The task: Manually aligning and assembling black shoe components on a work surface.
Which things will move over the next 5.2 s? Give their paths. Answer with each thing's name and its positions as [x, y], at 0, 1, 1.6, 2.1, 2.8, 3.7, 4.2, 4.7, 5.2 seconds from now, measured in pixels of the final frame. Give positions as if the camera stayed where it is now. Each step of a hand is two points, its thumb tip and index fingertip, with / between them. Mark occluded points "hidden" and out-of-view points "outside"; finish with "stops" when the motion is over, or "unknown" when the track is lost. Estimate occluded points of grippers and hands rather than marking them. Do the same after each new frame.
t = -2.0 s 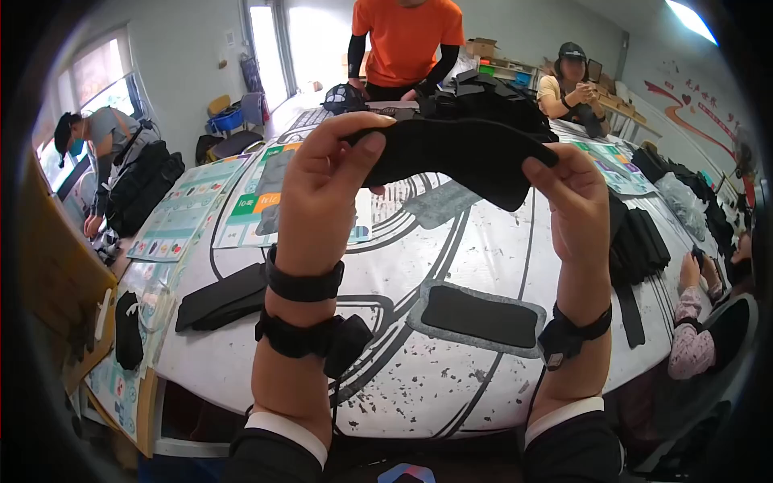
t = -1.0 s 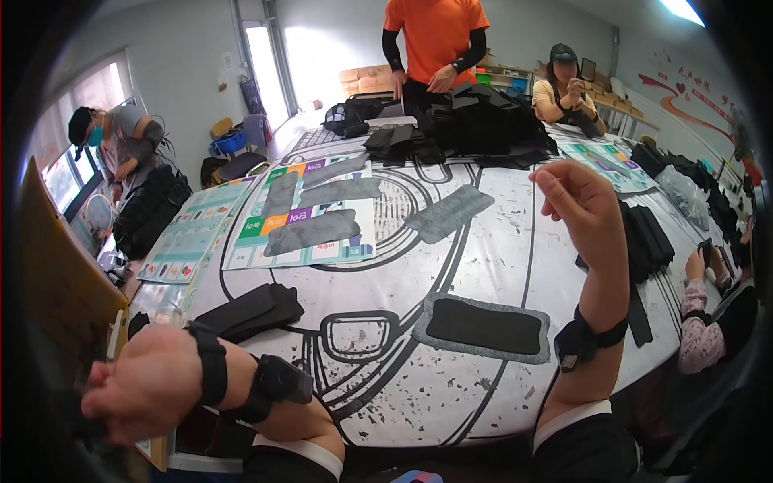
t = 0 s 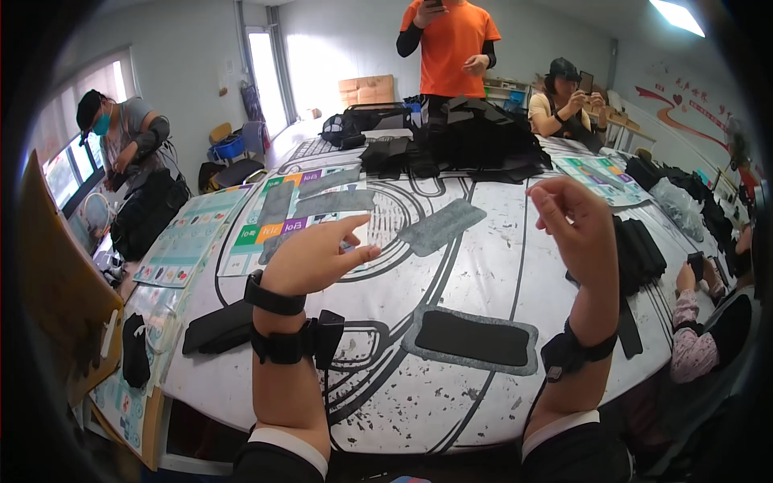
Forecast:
left hand: [377, 251]/[362, 221] [369, 257]/[365, 229] [354, 252]/[369, 224] [429, 275]/[471, 222] [444, 280]/[474, 220] [465, 284]/[492, 253] [472, 300]/[491, 270] [479, 322]/[515, 280] [460, 321]/[510, 264]
right hand: [536, 193]/[534, 197] [530, 197]/[531, 175] [543, 202]/[545, 157] [475, 256]/[469, 239] [478, 257]/[480, 249] [541, 216]/[541, 188] [545, 225]/[544, 193] unknown

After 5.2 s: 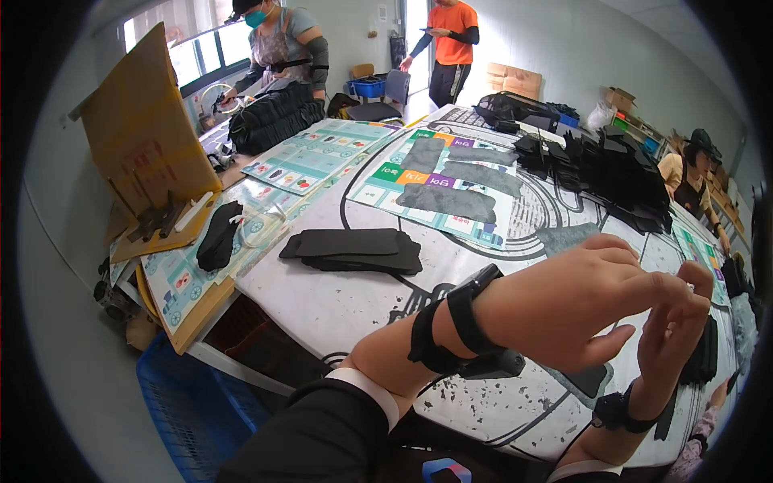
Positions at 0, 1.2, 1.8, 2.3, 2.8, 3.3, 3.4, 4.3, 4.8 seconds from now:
left hand: [621, 326]/[682, 292] [614, 337]/[679, 296] [619, 357]/[685, 315] [616, 331]/[677, 277] [614, 338]/[681, 285] [602, 310]/[623, 297] [596, 309]/[612, 299] [581, 344]/[579, 344] [564, 220]/[594, 213]
right hand: [666, 286]/[676, 303] [665, 290]/[672, 310] [684, 297]/[687, 307] [657, 290]/[668, 304] [663, 297]/[670, 309] [661, 270]/[666, 263] [659, 268]/[664, 259] [568, 456]/outside [708, 365]/[720, 394]

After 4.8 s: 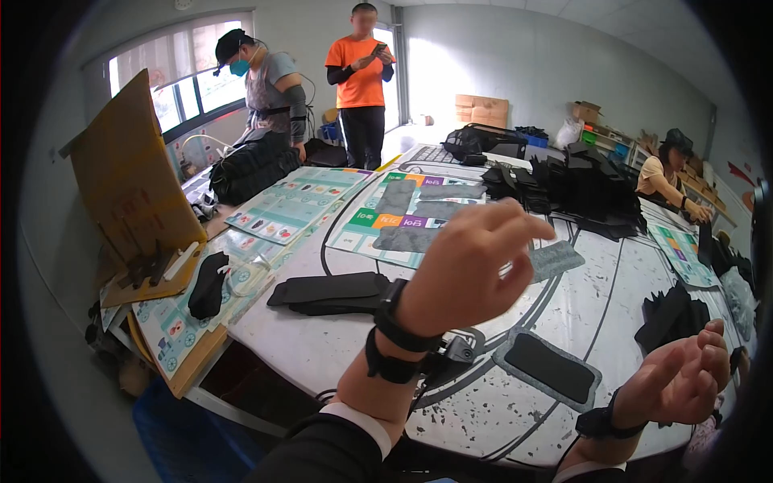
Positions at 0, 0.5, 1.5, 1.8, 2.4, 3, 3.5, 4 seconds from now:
left hand: [519, 249]/[545, 239] [469, 236]/[512, 200] [398, 158]/[319, 136] [360, 154]/[298, 135] [356, 162]/[327, 135] [360, 185]/[333, 133] [385, 165]/[316, 141] [378, 159]/[305, 137]
right hand: [686, 349]/[703, 371] [696, 349]/[701, 362] [691, 356]/[698, 355] [658, 339]/[684, 353] [622, 367]/[644, 368] [596, 372]/[608, 374] [626, 362]/[632, 365] [633, 366]/[636, 363]

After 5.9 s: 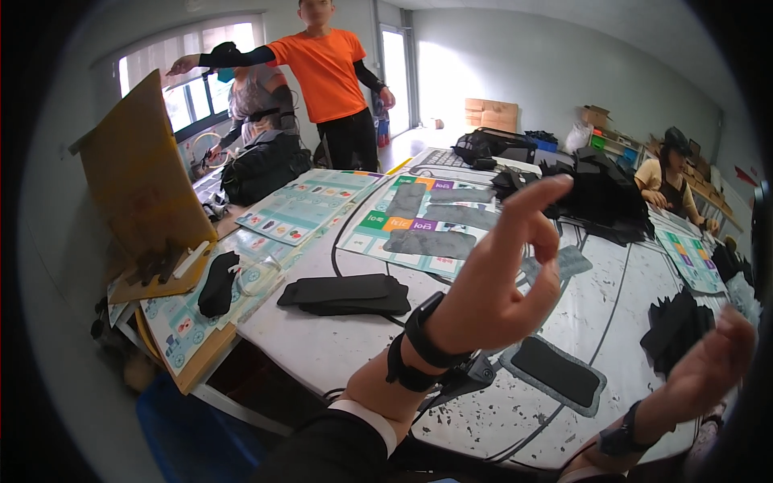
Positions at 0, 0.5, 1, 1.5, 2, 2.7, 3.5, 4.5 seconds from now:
left hand: [540, 267]/[546, 176] [577, 347]/[647, 290] [556, 342]/[616, 268] [546, 350]/[614, 279] [551, 349]/[610, 282] [549, 358]/[611, 293] [525, 315]/[539, 186] [433, 271]/[447, 256]

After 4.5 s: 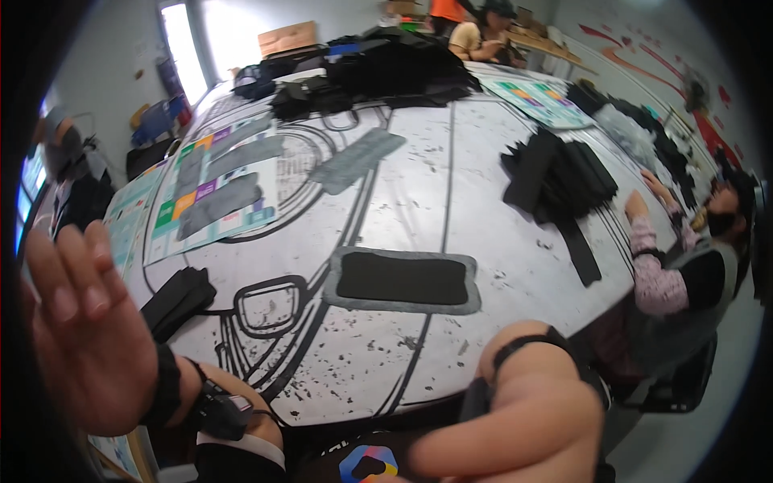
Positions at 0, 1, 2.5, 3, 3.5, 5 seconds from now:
gray fabric piece with black pad: [402, 279] [402, 279] [392, 315] [302, 349] [240, 304] [454, 173]
stack of black pads: [176, 303] [176, 303] [176, 303] [176, 303] [176, 303] [201, 298]
left hand: [48, 326]/[59, 291] [254, 278]/[271, 225] [335, 339]/[336, 318] [239, 363]/[231, 347] [201, 304]/[198, 286] [193, 330]/[185, 285]
right hand: outside [485, 255]/[471, 249] [456, 328]/[450, 279] [418, 346]/[437, 297] [318, 283]/[328, 229] [560, 187]/[609, 152]

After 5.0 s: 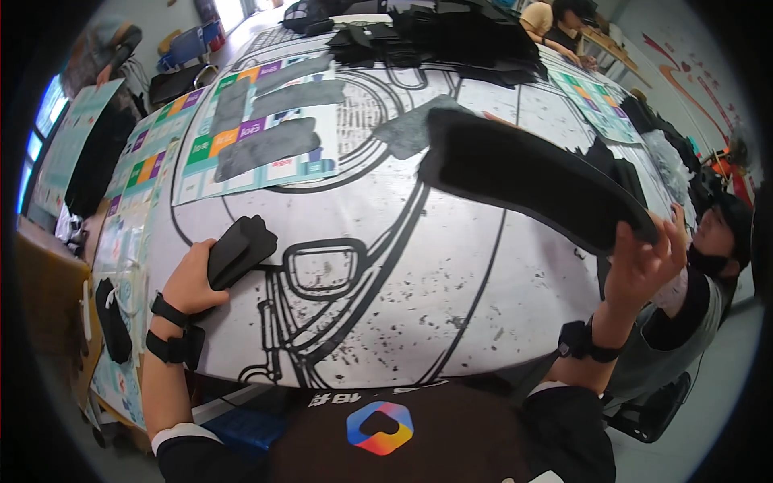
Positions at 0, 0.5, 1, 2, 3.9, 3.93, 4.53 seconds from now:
gray fabric piece with black pad: [531, 179] [656, 298] [552, 254] [204, 252] [227, 253] stops
stack of black pads: [236, 256] [564, 270] [562, 269] stops
gray fabric piece: [267, 147] [267, 147] [267, 147] [267, 147] [383, 299] [382, 299] [392, 311]
left hand: [225, 291]/[217, 241] [523, 275]/[556, 256] [426, 329]/[482, 227] [168, 259]/[157, 235] [401, 366]/[407, 331] [402, 366]/[408, 332] [321, 355]/[329, 346]
right hand: [621, 229]/[669, 220] [676, 335]/[697, 337] [617, 312]/[649, 295] [382, 267]/[373, 224] [479, 335]/[466, 321] [481, 335]/[467, 321] [498, 335]/[484, 323]

